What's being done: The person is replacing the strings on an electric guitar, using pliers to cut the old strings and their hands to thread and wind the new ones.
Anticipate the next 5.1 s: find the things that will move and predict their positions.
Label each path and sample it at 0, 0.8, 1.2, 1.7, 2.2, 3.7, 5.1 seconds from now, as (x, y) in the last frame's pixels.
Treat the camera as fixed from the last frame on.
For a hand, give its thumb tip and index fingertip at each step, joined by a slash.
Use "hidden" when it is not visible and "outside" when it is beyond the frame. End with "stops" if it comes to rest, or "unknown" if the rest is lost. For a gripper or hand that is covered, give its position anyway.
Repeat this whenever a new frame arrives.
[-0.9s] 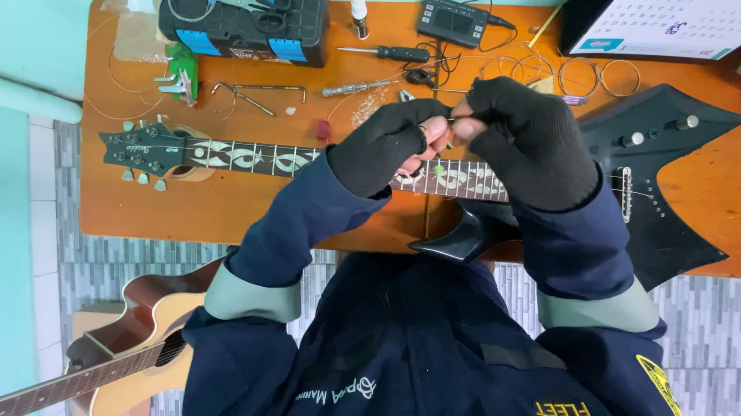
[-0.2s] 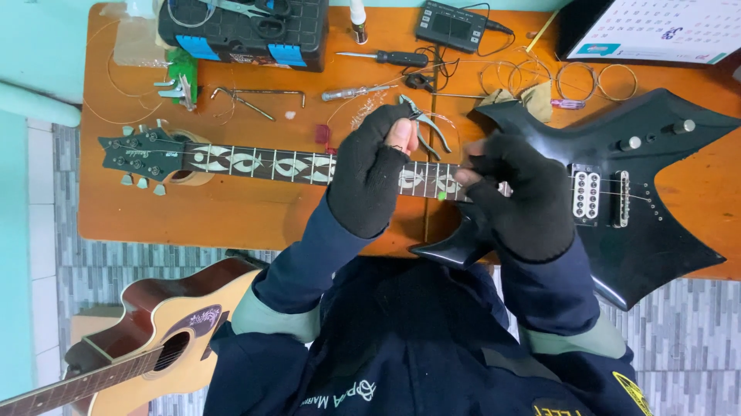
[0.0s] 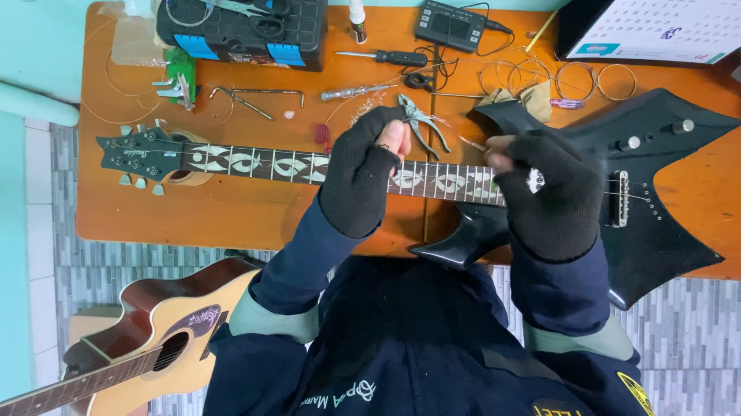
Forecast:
coiled guitar string with green tag: (445, 156) (422, 167) (435, 160) (445, 181) stops
left hand: (397, 127)/(403, 157) (413, 123)/(425, 153) (410, 122)/(422, 152) (441, 144)/(445, 177) (456, 167)/(454, 171) (439, 171)/(436, 170) (447, 165)/(443, 155)
right hand: (494, 147)/(499, 154) (453, 200)/(445, 192) (461, 186)/(455, 166) (457, 157)/(468, 139) (469, 160)/(473, 158) (472, 177)/(482, 179) (459, 168)/(470, 154)

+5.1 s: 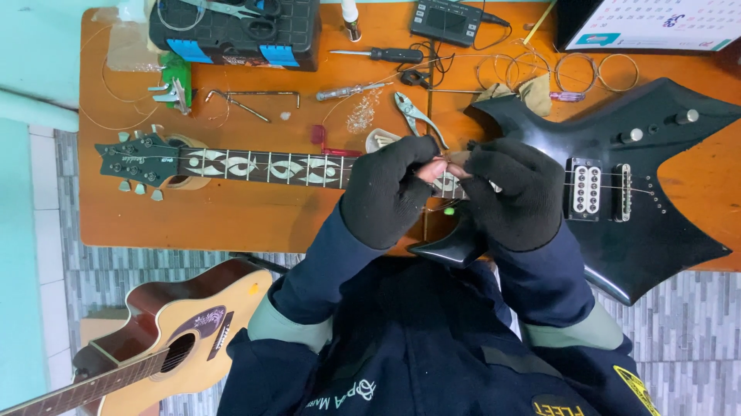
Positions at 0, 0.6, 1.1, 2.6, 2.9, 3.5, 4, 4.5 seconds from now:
coiled guitar string with green tag: (442, 183) (429, 168) (441, 164) (418, 173) (424, 184) (419, 175) (439, 165) (417, 164)
left hand: (441, 164)/(437, 154) (401, 138)/(405, 139) (399, 136)/(401, 133) (400, 137)/(409, 145) (419, 146)/(427, 151) (397, 143)/(404, 150) (393, 160)/(395, 119) (390, 152)/(385, 138)
right hand: (453, 167)/(465, 152) (438, 192)/(456, 158) (477, 167)/(485, 148) (448, 188)/(452, 184) (423, 208)/(431, 204) (456, 223)/(440, 185) (459, 171)/(458, 172) (452, 162)/(449, 157)

